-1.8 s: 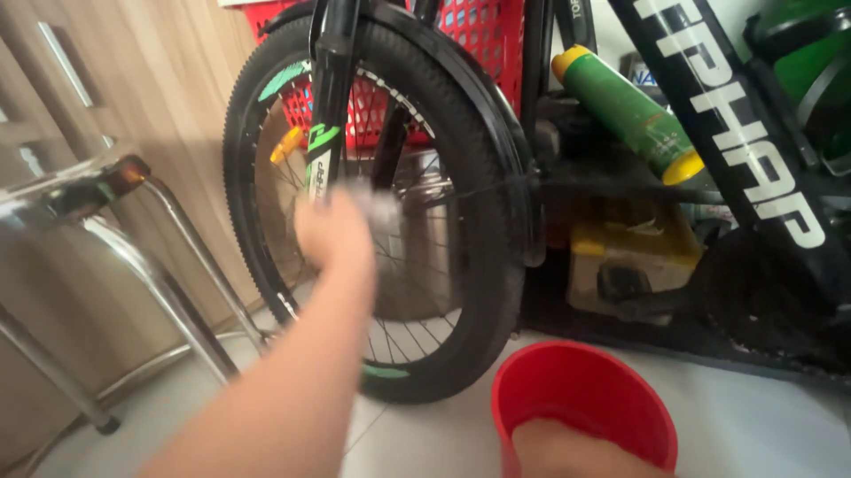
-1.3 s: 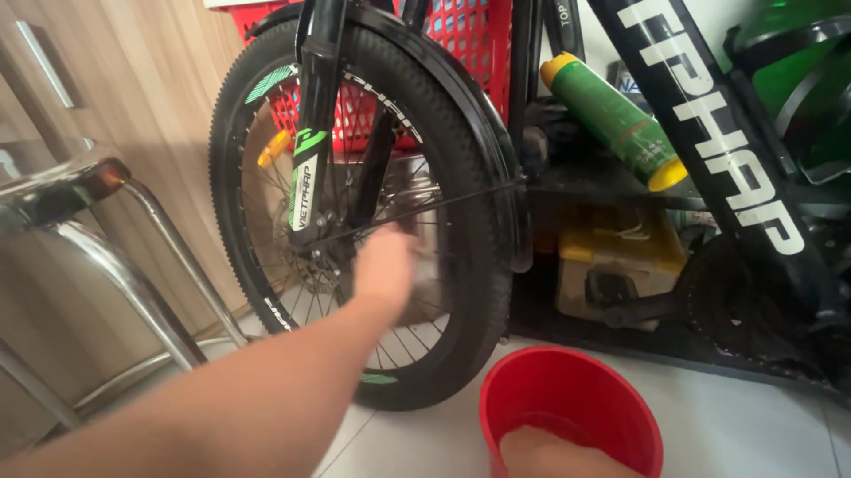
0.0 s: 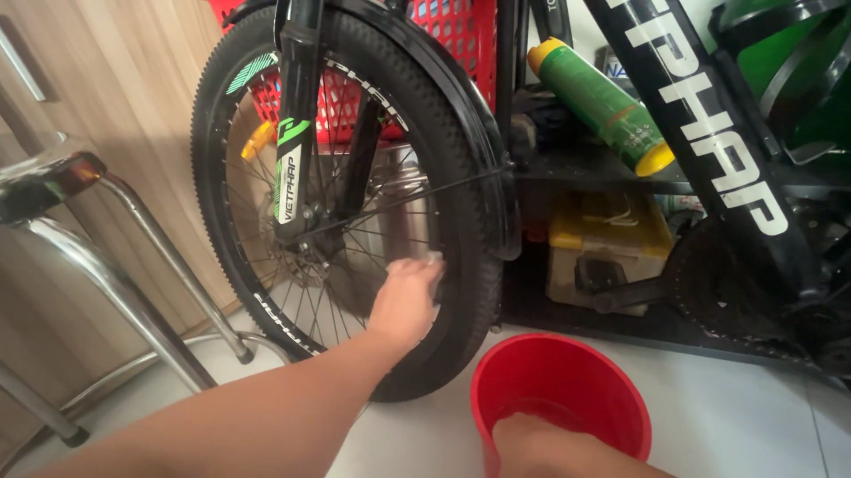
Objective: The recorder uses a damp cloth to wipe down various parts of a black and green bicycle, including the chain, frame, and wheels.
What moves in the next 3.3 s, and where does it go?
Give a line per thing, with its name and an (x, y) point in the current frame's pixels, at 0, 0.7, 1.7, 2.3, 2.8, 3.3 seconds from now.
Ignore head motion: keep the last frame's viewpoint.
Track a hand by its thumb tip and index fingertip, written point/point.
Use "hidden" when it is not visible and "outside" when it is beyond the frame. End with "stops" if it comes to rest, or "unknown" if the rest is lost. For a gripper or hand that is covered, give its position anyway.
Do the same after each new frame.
white damp cloth: (431, 266) (428, 270) (358, 260) (422, 293) (423, 234) (415, 259)
left hand: (431, 300)/(440, 267) (412, 287)/(431, 269) (364, 282)/(367, 280) (414, 297)/(417, 296) (402, 216)/(402, 208) (406, 236)/(408, 236)
right hand: (510, 442)/(511, 459) (516, 432)/(501, 437) (512, 469)/(513, 473) (511, 470)/outside (511, 428)/(516, 424) (508, 440)/(509, 427)

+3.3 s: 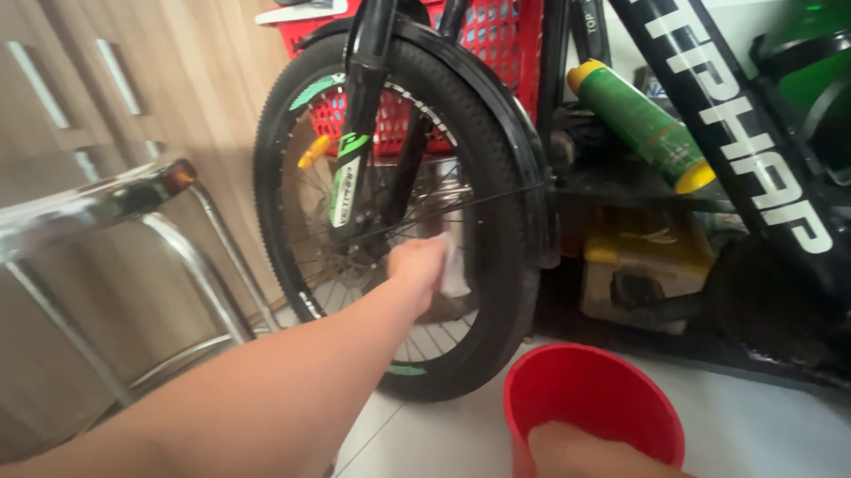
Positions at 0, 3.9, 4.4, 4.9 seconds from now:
white damp cloth: (452, 267) (410, 365) (396, 335) (485, 368)
left hand: (445, 245)/(446, 244) (407, 358)/(412, 350) (397, 332)/(402, 330) (468, 367)/(479, 350)

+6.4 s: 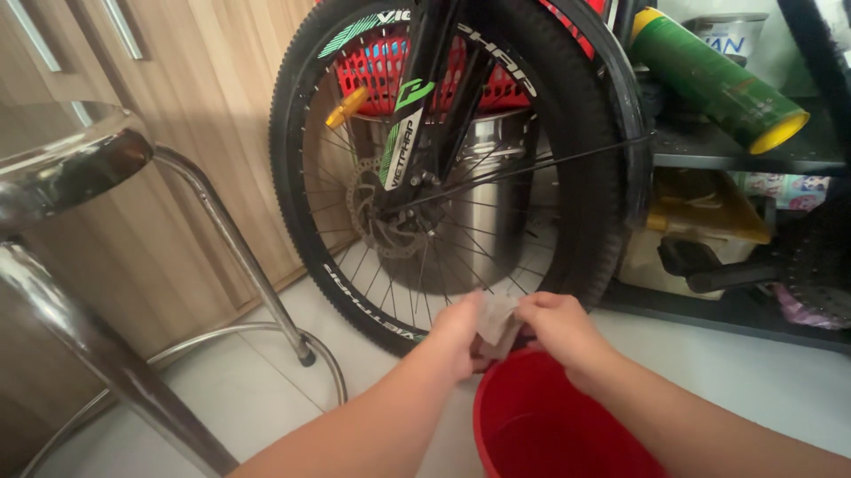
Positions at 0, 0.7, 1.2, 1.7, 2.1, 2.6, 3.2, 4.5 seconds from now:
white damp cloth: (496, 323) (506, 330) (505, 339) (493, 324) (482, 285) (480, 288) (522, 277) (517, 248)
left hand: (481, 302)/(489, 301) (497, 325)/(491, 290) (490, 314)/(483, 316) (468, 303)/(468, 305) (483, 268)/(480, 269) (480, 255)/(482, 257) (530, 261)/(530, 263) (508, 220)/(508, 222)
right hand: (521, 309)/(511, 311) (513, 322)/(513, 326) (512, 326)/(512, 332) (521, 317)/(523, 313) (536, 320)/(529, 316) (547, 320)/(536, 317) (547, 321)/(535, 314) (537, 306)/(532, 295)

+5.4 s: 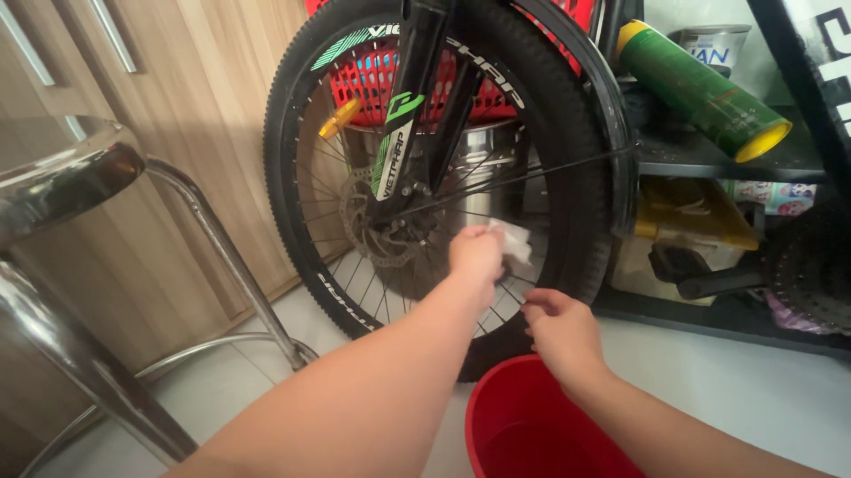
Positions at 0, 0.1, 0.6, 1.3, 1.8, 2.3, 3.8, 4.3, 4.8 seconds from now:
white damp cloth: (513, 247) (526, 252) (440, 247) (390, 209) (423, 218) (457, 192) (502, 272) (501, 258) (480, 194)
left hand: (497, 228)/(497, 229) (512, 236)/(513, 234) (426, 242)/(422, 242) (382, 203)/(377, 208) (413, 205)/(415, 191) (446, 190)/(448, 184) (485, 251)/(481, 241) (480, 234)/(468, 250) (465, 179)/(471, 177)
right hand: (530, 307)/(524, 296) (530, 307)/(526, 298) (538, 311)/(533, 304) (535, 311)/(527, 307) (532, 311)/(522, 309) (531, 313)/(519, 308) (523, 277)/(522, 276) (531, 246)/(527, 246) (532, 279)/(524, 271)

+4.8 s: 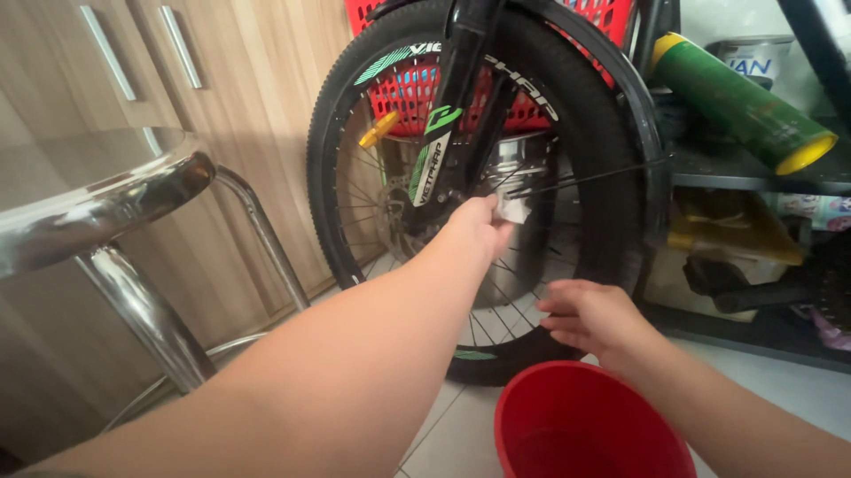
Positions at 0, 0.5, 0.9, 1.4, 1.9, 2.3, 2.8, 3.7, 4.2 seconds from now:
white damp cloth: (509, 208) (588, 211) (475, 263) (453, 195) (441, 191) (493, 172) (656, 187) (611, 419) (603, 447)
red plastic bucket: (589, 429) (589, 429) (589, 429) (589, 429) (589, 429) (589, 429) (589, 429) outside outside
left hand: (494, 194)/(500, 192) (581, 186)/(585, 188) (449, 228)/(462, 246) (451, 192)/(445, 181) (435, 193)/(428, 182) (492, 177)/(487, 164) (669, 204)/(689, 189) (608, 413)/(607, 429) (592, 419)/(592, 416)
right hand: (558, 295)/(551, 286) (559, 304)/(550, 299) (573, 317)/(563, 308) (576, 327)/(566, 320) (598, 340)/(586, 335) (594, 364)/(578, 361) (612, 392)/(594, 391) (650, 476)/(656, 413) outside/(669, 427)

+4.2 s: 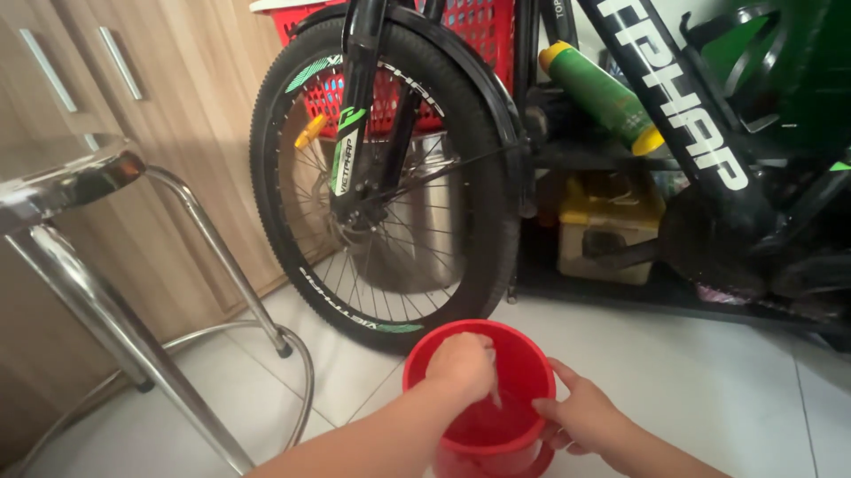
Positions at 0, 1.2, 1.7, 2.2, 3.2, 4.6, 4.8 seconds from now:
white damp cloth: (493, 377) (577, 416) (659, 472) hidden hidden (664, 393) (660, 399)
red plastic bucket: (483, 402) (615, 430) (689, 423) (732, 462) stops
left hand: (484, 357)/(487, 356) (584, 403)/(572, 426) (634, 444)/(651, 443) unknown
right hand: (538, 404)/(547, 359) (677, 434)/(655, 410) (714, 416)/(697, 396) (702, 385)/(687, 381) (672, 364)/(683, 395) (660, 350)/(654, 371) (654, 359)/(651, 374)

